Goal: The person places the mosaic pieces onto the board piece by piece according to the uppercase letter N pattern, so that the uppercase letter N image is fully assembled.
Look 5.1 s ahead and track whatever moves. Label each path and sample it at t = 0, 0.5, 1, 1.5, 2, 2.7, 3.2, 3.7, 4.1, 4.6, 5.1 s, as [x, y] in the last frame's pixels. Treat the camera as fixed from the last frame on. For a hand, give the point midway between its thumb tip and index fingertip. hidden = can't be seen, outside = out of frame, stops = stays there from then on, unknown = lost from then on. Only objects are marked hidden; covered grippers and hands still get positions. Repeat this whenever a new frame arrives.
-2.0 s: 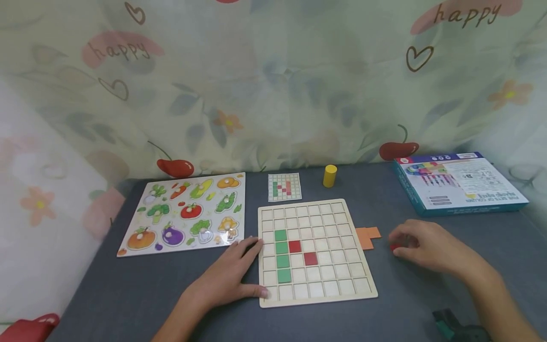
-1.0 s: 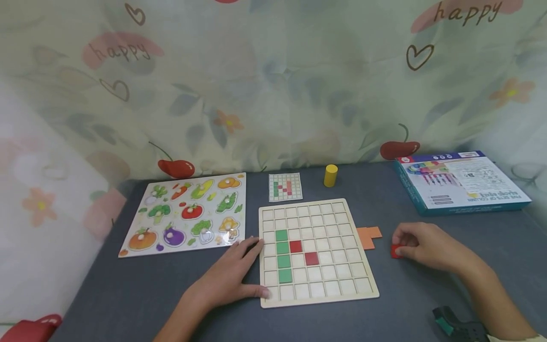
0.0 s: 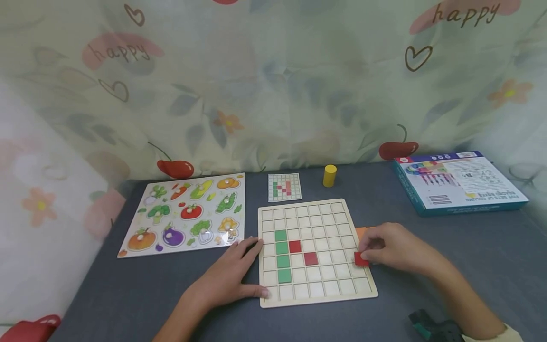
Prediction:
red square mosaic tile: [362, 258] [336, 267] [328, 273] stops
orange square mosaic tile: [366, 243] [366, 243] [366, 243] [366, 243] [366, 243] [371, 251] [368, 247] [344, 247] [324, 255] stops
right hand: [356, 253] [333, 259] [324, 266] [354, 245] [362, 245] [368, 248] [365, 241] [341, 240] [325, 248] [324, 250] [336, 241]

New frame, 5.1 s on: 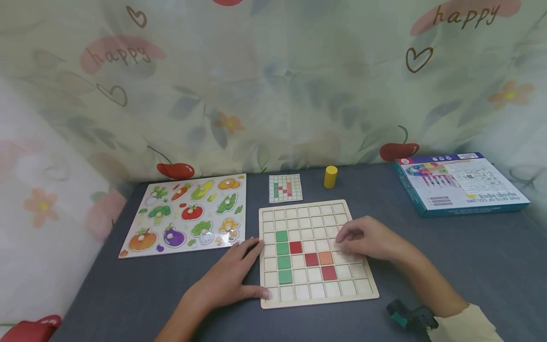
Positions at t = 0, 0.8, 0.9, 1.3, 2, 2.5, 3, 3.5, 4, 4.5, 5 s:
orange square mosaic tile: [375, 231] [373, 233] [374, 233] [376, 234] [376, 235] [368, 235] [344, 236] [325, 240] [323, 245] stops
right hand: [337, 242] [370, 232] [370, 232] [372, 233] [373, 230] [365, 230] [341, 230] [325, 235] [322, 239] [348, 223] [357, 230]

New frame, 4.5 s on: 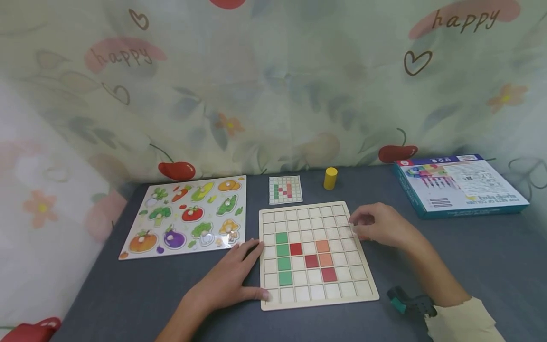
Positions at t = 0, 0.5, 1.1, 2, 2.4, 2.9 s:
orange square mosaic tile: hidden [362, 233] [367, 234] [352, 230] [338, 233] [321, 234]
right hand: [348, 225] [357, 231] [362, 229] [348, 224] [335, 226] [322, 227]

